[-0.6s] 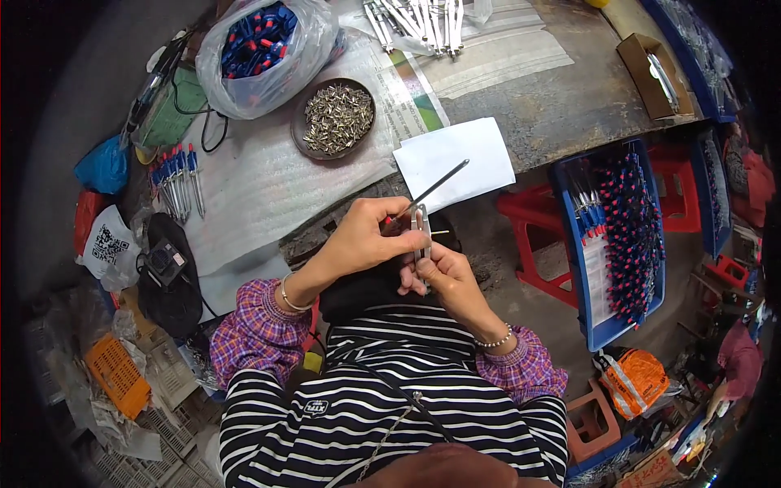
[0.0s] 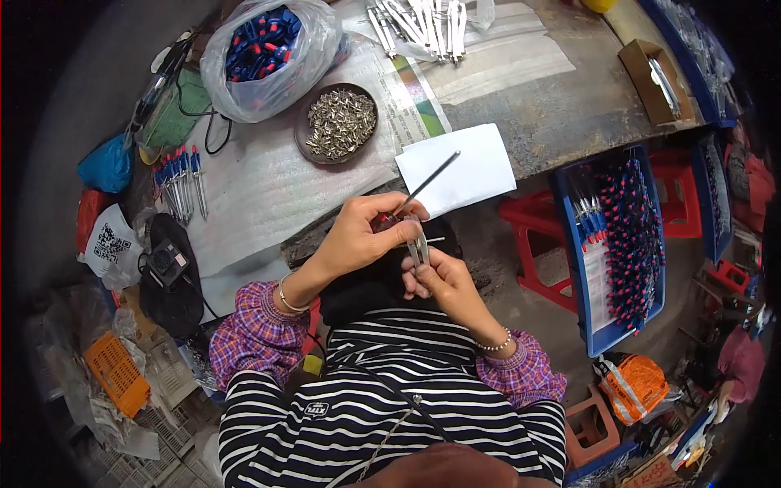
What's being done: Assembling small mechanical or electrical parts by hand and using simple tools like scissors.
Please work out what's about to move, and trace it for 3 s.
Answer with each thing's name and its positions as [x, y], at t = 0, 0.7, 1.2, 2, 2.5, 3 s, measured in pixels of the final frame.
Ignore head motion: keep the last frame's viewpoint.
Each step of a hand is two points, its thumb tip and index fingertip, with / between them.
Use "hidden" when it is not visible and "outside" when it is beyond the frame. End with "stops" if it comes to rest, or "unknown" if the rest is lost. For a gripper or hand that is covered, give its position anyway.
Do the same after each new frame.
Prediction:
thin screwdriver with red handle: [417, 192] [389, 216] [361, 188] [275, 85] [312, 60] [312, 54]
silver metal compass legs: [417, 245] [397, 276] [369, 247] [347, 88] [363, 80] [399, 110]
left hand: [416, 233]/[416, 223] [380, 258]/[386, 251] [348, 234]/[356, 221] [276, 110]/[280, 101] [307, 82]/[297, 73] [288, 83]/[290, 72]
right hand: [416, 269]/[403, 268] [412, 294]/[402, 292] [384, 262]/[377, 262] [369, 84]/[374, 83] [389, 77]/[386, 76] [420, 132]/[419, 142]

